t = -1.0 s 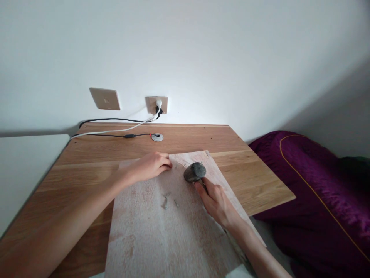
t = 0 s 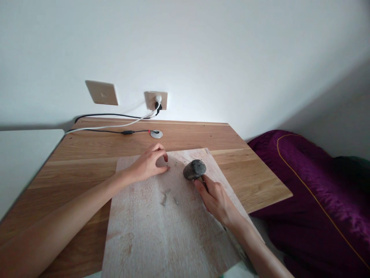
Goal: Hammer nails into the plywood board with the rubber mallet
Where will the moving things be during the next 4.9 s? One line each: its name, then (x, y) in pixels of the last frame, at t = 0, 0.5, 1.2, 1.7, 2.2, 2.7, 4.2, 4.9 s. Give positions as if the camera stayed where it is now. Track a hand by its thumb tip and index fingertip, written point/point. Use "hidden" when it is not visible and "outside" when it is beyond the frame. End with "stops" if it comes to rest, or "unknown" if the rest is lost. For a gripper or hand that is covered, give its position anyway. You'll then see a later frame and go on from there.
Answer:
rubber mallet: (195, 171) (186, 163) (174, 160) (175, 160) (176, 160) (175, 160) (174, 160) (177, 157)
right hand: (196, 180)/(198, 190) (188, 173)/(191, 184) (177, 169)/(180, 177) (178, 169)/(180, 177) (178, 169)/(180, 177) (178, 169)/(180, 177) (174, 168)/(178, 178) (178, 166)/(182, 176)

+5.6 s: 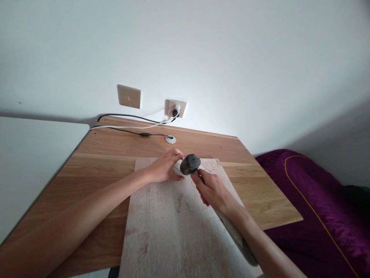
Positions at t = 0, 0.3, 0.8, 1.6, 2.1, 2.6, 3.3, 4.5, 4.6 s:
rubber mallet: (191, 165) (192, 165) (200, 162) (190, 165) (194, 163) (195, 164) (200, 169) (205, 177) (205, 177)
small metal nail: (181, 196) (181, 196) (181, 196) (181, 196) (181, 196) (181, 196) (181, 196) (173, 167) (175, 163)
left hand: (182, 179)/(187, 163) (183, 180)/(187, 165) (181, 171)/(180, 172) (184, 182)/(188, 161) (183, 176)/(185, 169) (182, 172)/(184, 171) (183, 176)/(184, 161) (168, 170)/(176, 175) (171, 164)/(177, 168)
right hand: (193, 174)/(196, 184) (193, 174)/(195, 183) (199, 170)/(203, 182) (191, 174)/(193, 183) (194, 172)/(197, 182) (195, 172)/(199, 183) (200, 179)/(203, 190) (206, 187)/(208, 197) (206, 187)/(207, 197)

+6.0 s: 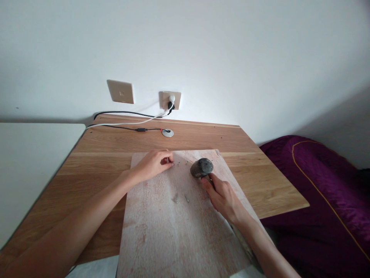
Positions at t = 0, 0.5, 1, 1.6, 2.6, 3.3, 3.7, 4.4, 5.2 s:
rubber mallet: (202, 169) (202, 170) (193, 164) (181, 158) (179, 159) (183, 150) (183, 150) (177, 158) (182, 155)
left hand: (171, 164)/(170, 166) (170, 165)/(175, 161) (169, 165)/(176, 158) (168, 165)/(177, 149) (169, 165)/(177, 152) (172, 170)/(177, 147) (172, 167)/(177, 151) (174, 172)/(178, 149) (169, 164)/(179, 153)
right hand: (203, 178)/(205, 188) (203, 179)/(205, 188) (191, 174)/(198, 187) (182, 168)/(186, 176) (181, 169)/(184, 177) (181, 160)/(188, 174) (181, 161)/(187, 173) (178, 167)/(186, 179) (180, 165)/(186, 176)

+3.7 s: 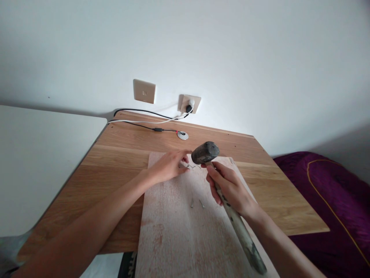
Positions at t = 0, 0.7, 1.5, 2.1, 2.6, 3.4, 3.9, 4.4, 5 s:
rubber mallet: (206, 154) (198, 161) (203, 159) (203, 158) (204, 158) (203, 160) (198, 162) (196, 163) (214, 180)
left hand: (187, 170)/(194, 154) (189, 175)/(197, 153) (185, 166)/(196, 157) (187, 166)/(196, 156) (186, 167)/(194, 147) (185, 166)/(196, 149) (192, 181)/(196, 143) (195, 188)/(195, 140) (198, 177)/(200, 149)
right hand: (204, 165)/(208, 178) (199, 171)/(205, 183) (202, 169)/(205, 181) (202, 169)/(206, 181) (203, 168)/(208, 180) (202, 170)/(206, 182) (199, 171)/(204, 183) (197, 174)/(200, 185) (214, 193)/(214, 205)

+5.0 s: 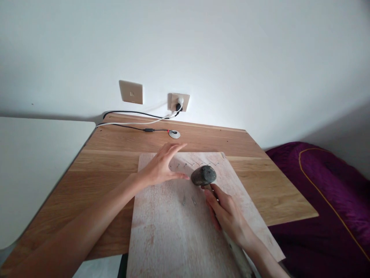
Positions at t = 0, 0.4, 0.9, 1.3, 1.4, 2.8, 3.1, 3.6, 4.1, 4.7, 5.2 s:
rubber mallet: (204, 177) (205, 177) (205, 177) (205, 176) (206, 177) (205, 177) (205, 176) (191, 155) (178, 158) (177, 159) (186, 156)
small metal nail: (184, 200) (184, 198) (177, 176) (172, 160) (173, 162) (172, 164) (171, 165) (172, 165) hidden hidden (172, 166)
left hand: (188, 175)/(189, 147) (179, 197)/(188, 200) (179, 181)/(184, 184) (171, 161)/(174, 161) (171, 163)/(174, 162) (172, 166)/(173, 167) (169, 166)/(175, 162) (171, 169)/(176, 150) (172, 172)/(175, 148) (172, 171)/(175, 149) (169, 165)/(176, 150)
right hand: (204, 190)/(205, 201) (204, 189)/(205, 200) (204, 189)/(205, 201) (205, 188)/(206, 200) (205, 188)/(206, 200) (205, 188)/(206, 201) (205, 189)/(206, 200) (190, 170)/(194, 181) (179, 170)/(183, 180) (178, 170)/(183, 180) (185, 167)/(191, 179)

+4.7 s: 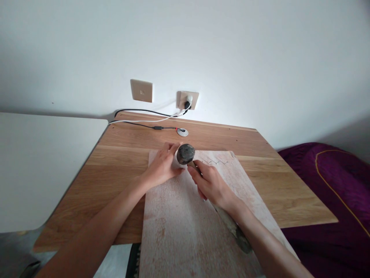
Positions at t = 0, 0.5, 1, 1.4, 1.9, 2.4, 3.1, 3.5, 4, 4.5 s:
rubber mallet: (186, 155) (195, 153) (194, 153) (193, 153) (191, 154) (192, 154) (188, 157) (207, 166) (213, 174) (213, 173)
small metal nail: (202, 197) (202, 197) (202, 197) (202, 197) (202, 197) (202, 197) (202, 197) (202, 197) (206, 199) (168, 152)
left hand: (180, 168)/(184, 146) (178, 162)/(185, 147) (178, 162)/(185, 149) (176, 161)/(185, 155) (183, 168)/(184, 147) (178, 163)/(186, 151) (183, 169)/(183, 142) (185, 165)/(186, 143) (207, 205)/(207, 208) (169, 152)/(172, 153)
right hand: (188, 166)/(192, 176) (195, 164)/(201, 175) (194, 164)/(199, 175) (193, 164)/(199, 176) (190, 167)/(194, 177) (191, 167)/(195, 177) (189, 170)/(192, 179) (206, 179)/(210, 190) (214, 185)/(215, 196) (214, 185)/(215, 197)

